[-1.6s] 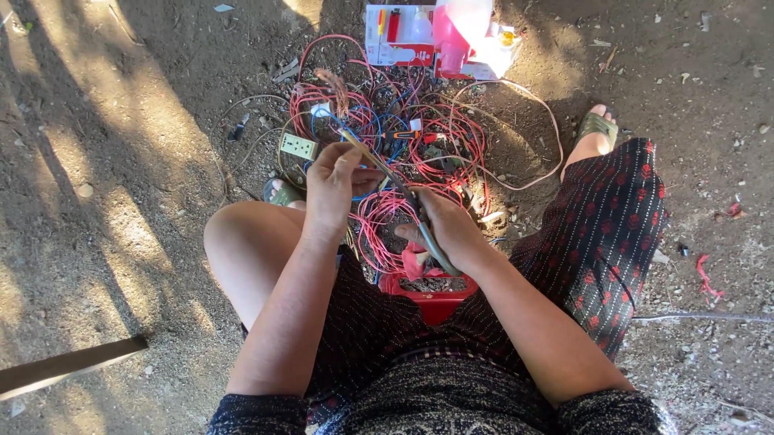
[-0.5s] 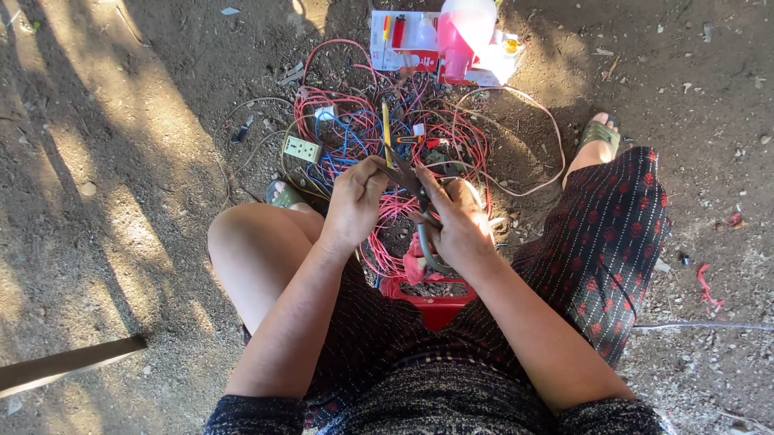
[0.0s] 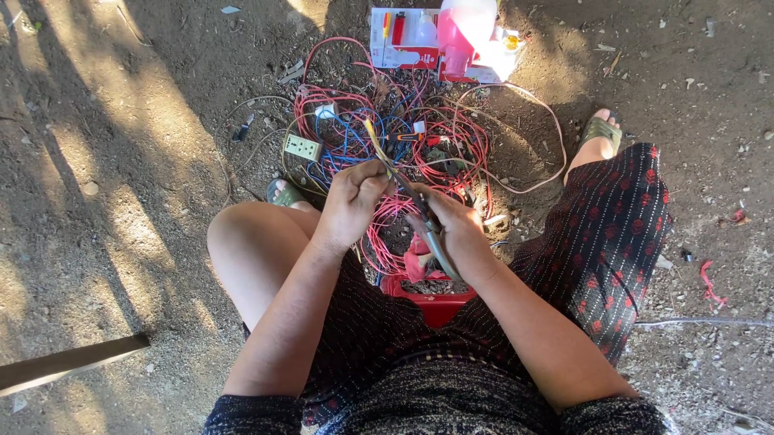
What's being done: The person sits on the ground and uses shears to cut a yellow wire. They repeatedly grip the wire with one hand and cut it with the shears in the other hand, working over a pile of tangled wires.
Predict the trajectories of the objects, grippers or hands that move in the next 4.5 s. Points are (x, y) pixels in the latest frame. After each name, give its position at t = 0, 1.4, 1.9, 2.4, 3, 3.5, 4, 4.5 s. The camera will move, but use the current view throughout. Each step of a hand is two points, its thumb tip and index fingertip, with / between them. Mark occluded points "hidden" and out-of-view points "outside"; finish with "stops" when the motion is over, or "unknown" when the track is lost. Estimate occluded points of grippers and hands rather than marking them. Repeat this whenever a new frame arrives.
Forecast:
shears with grey-green handles: (422, 211) (422, 211) (429, 210) (432, 209) (422, 192) (420, 181) (419, 217) (411, 223)
yellow wire piece: (375, 141) (367, 138) (382, 145) (396, 149) (407, 155) (398, 151) (365, 121) (376, 121)
left hand: (384, 178)/(390, 195) (375, 166)/(386, 185) (393, 181)/(401, 194) (399, 171)/(400, 193) (388, 179)/(400, 206) (383, 177)/(394, 183) (358, 155)/(373, 145) (367, 160)/(383, 149)
right hand: (412, 217)/(409, 184) (392, 242)/(413, 177) (413, 215)/(415, 192) (415, 210)/(418, 204) (423, 229)/(400, 190) (406, 213)/(414, 187) (442, 226)/(391, 222) (435, 220)/(400, 259)

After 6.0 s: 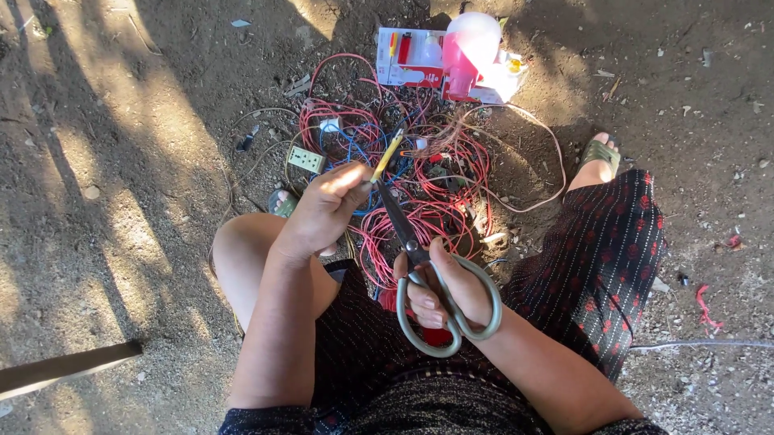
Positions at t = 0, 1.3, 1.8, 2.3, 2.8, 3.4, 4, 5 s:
shears with grey-green handles: (416, 254) (441, 220) (433, 216) (435, 210) (441, 210) (425, 207) (426, 204) (420, 210)
yellow wire piece: (387, 157) (371, 139) (390, 152) (402, 168) (399, 148) (410, 147) (403, 153) (392, 164)
left hand: (367, 182)/(373, 190) (360, 180)/(377, 164) (368, 169)/(378, 162) (386, 188)/(397, 176) (376, 177)/(392, 168) (378, 188)/(391, 181) (379, 185)/(389, 194) (377, 188)/(384, 194)
right hand: (446, 235)/(392, 267) (417, 241)/(426, 202) (407, 243)/(433, 184) (411, 236)/(435, 173) (416, 227)/(445, 163) (417, 237)/(423, 178) (409, 235)/(426, 178) (409, 233)/(422, 183)

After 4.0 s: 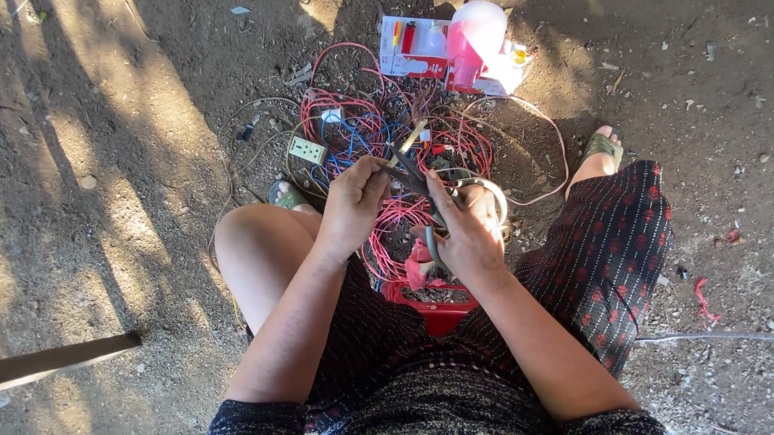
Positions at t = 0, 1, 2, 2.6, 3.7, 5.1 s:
shears with grey-green handles: (429, 196) (423, 201) (427, 223) (428, 211) (457, 198) (439, 205)
yellow wire piece: (408, 143) (396, 154) (392, 171) (397, 182) (409, 173) (405, 152)
left hand: (382, 175)/(392, 184) (380, 178)/(388, 184) (384, 174)/(388, 175) (389, 187)/(396, 192) (387, 184)/(395, 184) (368, 178)/(388, 166)
right hand: (411, 227)/(430, 169) (412, 225)/(426, 174) (418, 235)/(416, 200) (404, 240)/(425, 185) (441, 205)/(447, 181) (422, 222)/(425, 221)

